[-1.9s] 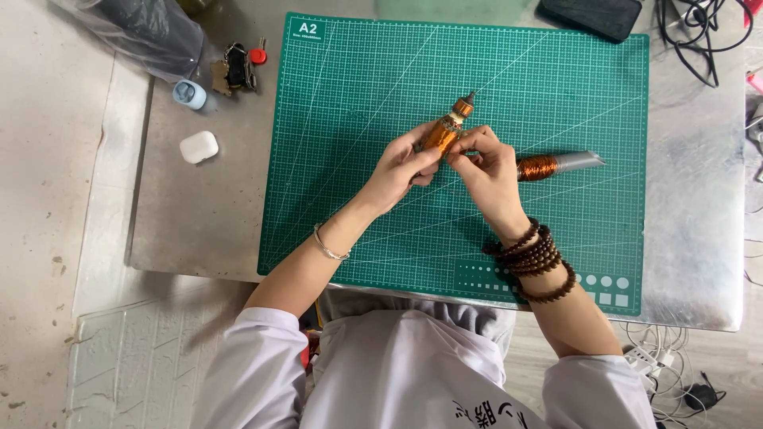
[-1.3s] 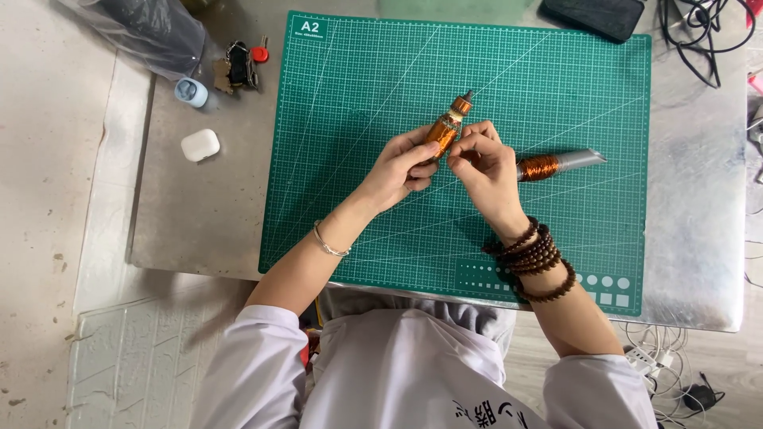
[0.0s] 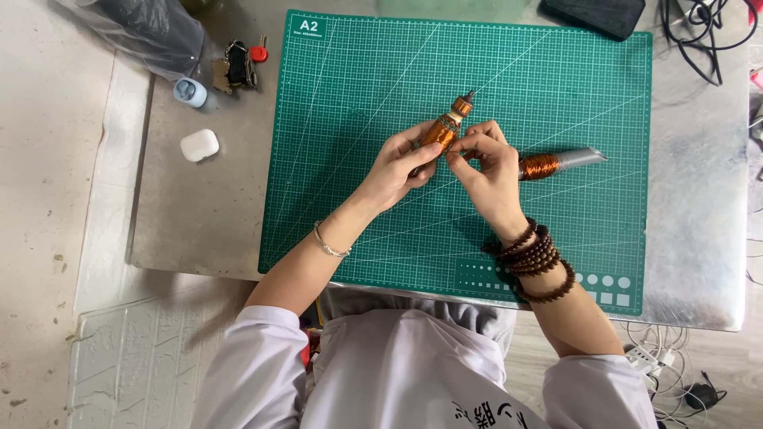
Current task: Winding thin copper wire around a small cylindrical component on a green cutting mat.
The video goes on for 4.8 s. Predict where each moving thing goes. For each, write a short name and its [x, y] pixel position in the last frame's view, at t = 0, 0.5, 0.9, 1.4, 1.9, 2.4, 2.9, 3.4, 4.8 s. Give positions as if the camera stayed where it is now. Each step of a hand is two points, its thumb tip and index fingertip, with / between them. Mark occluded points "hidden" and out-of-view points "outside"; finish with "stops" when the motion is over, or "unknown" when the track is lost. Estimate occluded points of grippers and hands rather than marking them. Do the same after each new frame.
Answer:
copper-wound motor rotor: [442, 133] [445, 132] [444, 134] [445, 131] [443, 131] [444, 132] [447, 130] [440, 141] [448, 176]
left hand: [441, 148]/[452, 123] [435, 136]/[447, 110] [430, 132]/[449, 116] [442, 143]/[448, 121] [431, 134]/[447, 122] [439, 146]/[448, 123] [437, 141]/[449, 119] [445, 160]/[447, 133] [440, 198]/[467, 160]
right hand: [450, 155]/[449, 152] [450, 154]/[447, 153] [452, 157]/[451, 154] [451, 155]/[448, 151] [450, 153]/[448, 150] [451, 151]/[449, 150] [456, 149]/[454, 149] [456, 145]/[458, 123] [431, 189]/[448, 186]

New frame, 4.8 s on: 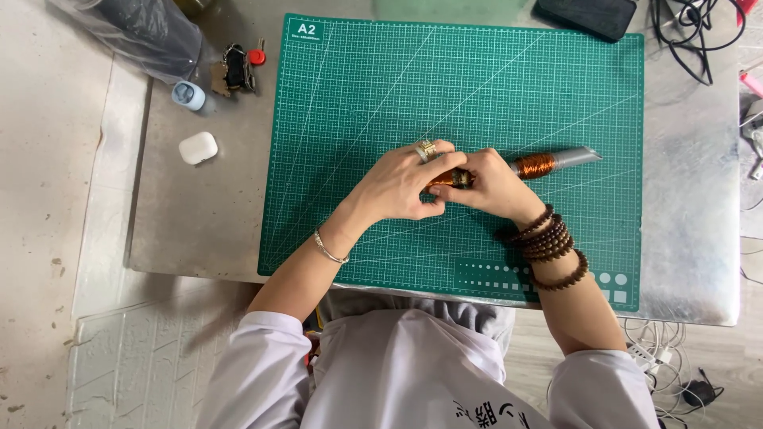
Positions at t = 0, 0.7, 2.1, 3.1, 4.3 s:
left hand: [441, 200]/[469, 162] [442, 201]/[465, 167] [445, 195]/[454, 171] [446, 192]/[461, 164] [445, 194]/[463, 158]

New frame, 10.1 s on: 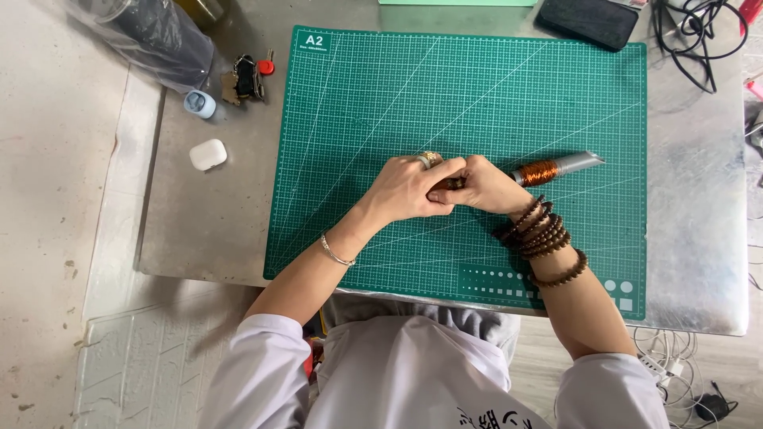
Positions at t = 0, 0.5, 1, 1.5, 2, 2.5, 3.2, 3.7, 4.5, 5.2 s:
left hand: [450, 203]/[468, 165] [451, 202]/[455, 175] [450, 202]/[463, 162] stops
right hand: [429, 198]/[451, 205] [429, 197]/[459, 203] [427, 197]/[444, 204] [432, 196]/[441, 200] stops

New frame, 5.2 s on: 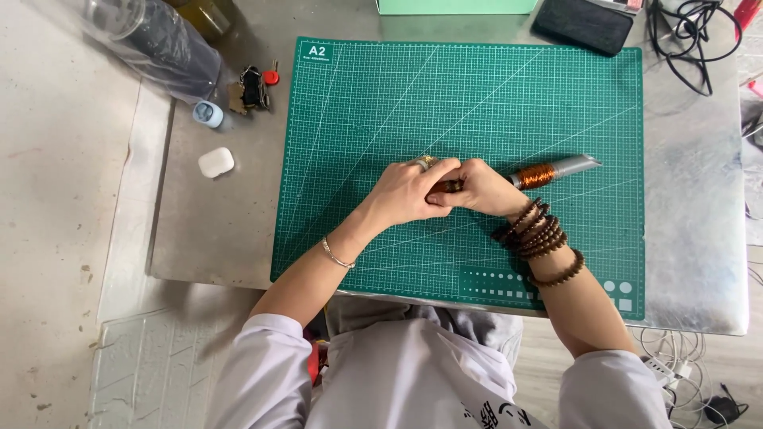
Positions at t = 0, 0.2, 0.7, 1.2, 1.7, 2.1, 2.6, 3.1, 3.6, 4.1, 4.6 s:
copper-wound motor rotor: [445, 186] [445, 187] [445, 186] [445, 186] [445, 186] [445, 185] [450, 179] [452, 181] [446, 152] [434, 145] [432, 142]
left hand: [447, 207]/[462, 162] [446, 207]/[462, 163] [446, 206]/[461, 161] [447, 206]/[461, 163] [446, 207]/[462, 163] [447, 205]/[461, 162] [455, 186]/[458, 157] [444, 176]/[445, 176] [436, 161]/[447, 146] [426, 150]/[435, 133] [424, 149]/[433, 130]
right hand: [427, 199]/[436, 202] [428, 199]/[434, 202] [428, 198]/[432, 200] [427, 199]/[432, 201] [427, 200]/[433, 201] [426, 199]/[431, 199] [439, 190]/[441, 190] [442, 194]/[445, 171] [435, 170]/[468, 116] [435, 167]/[438, 155] [455, 167]/[442, 155]

